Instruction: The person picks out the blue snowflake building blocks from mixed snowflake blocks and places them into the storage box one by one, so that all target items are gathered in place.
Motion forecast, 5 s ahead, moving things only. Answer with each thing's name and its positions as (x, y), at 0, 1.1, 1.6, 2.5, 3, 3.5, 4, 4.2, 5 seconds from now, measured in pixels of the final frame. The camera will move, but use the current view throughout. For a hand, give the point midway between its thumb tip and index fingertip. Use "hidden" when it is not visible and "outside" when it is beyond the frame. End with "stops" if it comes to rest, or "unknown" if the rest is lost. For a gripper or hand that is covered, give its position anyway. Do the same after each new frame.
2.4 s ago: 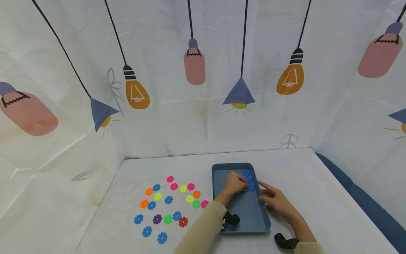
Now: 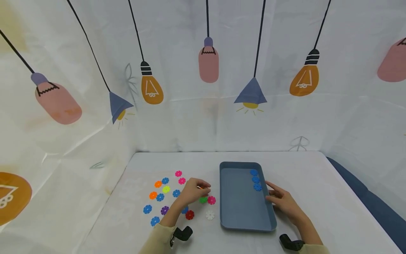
blue snowflake block: (185, 210) (185, 210) (185, 210) (183, 207) (188, 205) (197, 202) (211, 195) (217, 193) (245, 187)
left hand: (211, 191) (184, 205) (185, 211) (184, 212) (188, 206) (196, 203) (210, 196) (217, 194) (246, 186)

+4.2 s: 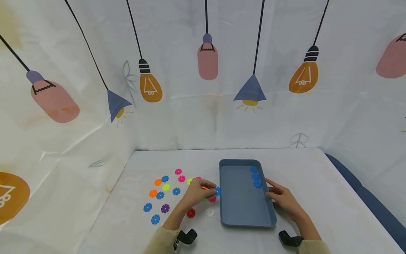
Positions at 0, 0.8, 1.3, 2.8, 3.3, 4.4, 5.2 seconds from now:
blue snowflake block: (217, 191) (245, 185) (260, 183) (259, 192) stops
left hand: (217, 192) (246, 184) (261, 184) (260, 191) (260, 192) (260, 193) (234, 181)

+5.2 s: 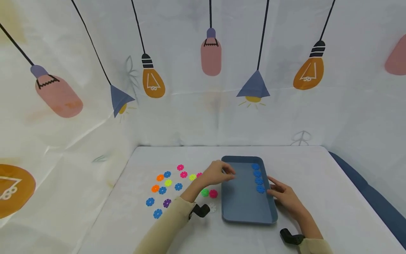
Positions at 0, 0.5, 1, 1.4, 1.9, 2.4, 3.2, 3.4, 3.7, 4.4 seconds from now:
blue snowflake block: (171, 221) (171, 221) (171, 221) (171, 221) (170, 219) (173, 217) (196, 201) (202, 198) (212, 193) (240, 186)
left hand: (236, 178) (195, 188) (174, 206) (170, 221) (171, 225) (173, 220) (195, 201) (202, 197) (212, 193) (242, 186)

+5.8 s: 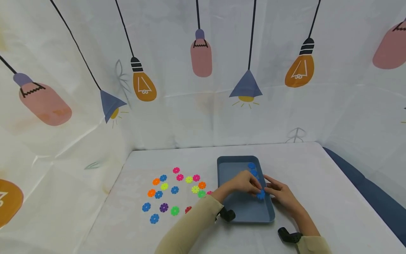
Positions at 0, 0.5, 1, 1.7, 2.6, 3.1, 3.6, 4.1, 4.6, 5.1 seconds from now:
left hand: (263, 194) (264, 197) (261, 197) (260, 200) (256, 197) (251, 192) (235, 187) (214, 186) (192, 191) (170, 201)

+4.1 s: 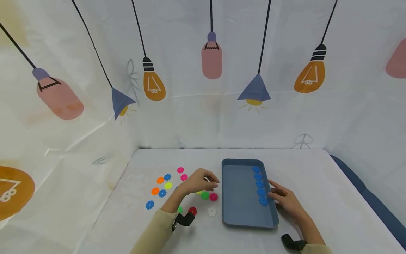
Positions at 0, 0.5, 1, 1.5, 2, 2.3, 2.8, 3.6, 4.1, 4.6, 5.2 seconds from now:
blue snowflake block: (158, 217) (158, 217) (158, 217) (158, 217) (158, 217) (157, 216) (157, 216) (176, 201) (191, 188) (207, 177) (226, 166)
left hand: (219, 187) (197, 191) (174, 200) (157, 212) (157, 220) (157, 220) (156, 217) (174, 202) (190, 189) (205, 177) (225, 165)

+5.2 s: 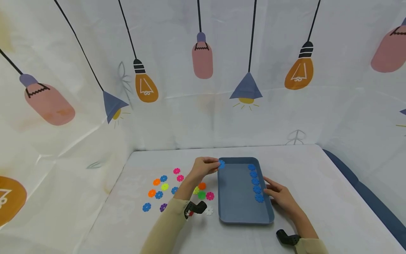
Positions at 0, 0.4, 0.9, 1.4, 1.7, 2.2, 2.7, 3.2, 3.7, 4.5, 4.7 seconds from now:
blue snowflake block: (221, 164) (232, 162) (240, 160) (242, 162) (242, 164) stops
left hand: (220, 164) (231, 161) (240, 160) (242, 161) (242, 163) (241, 165) stops

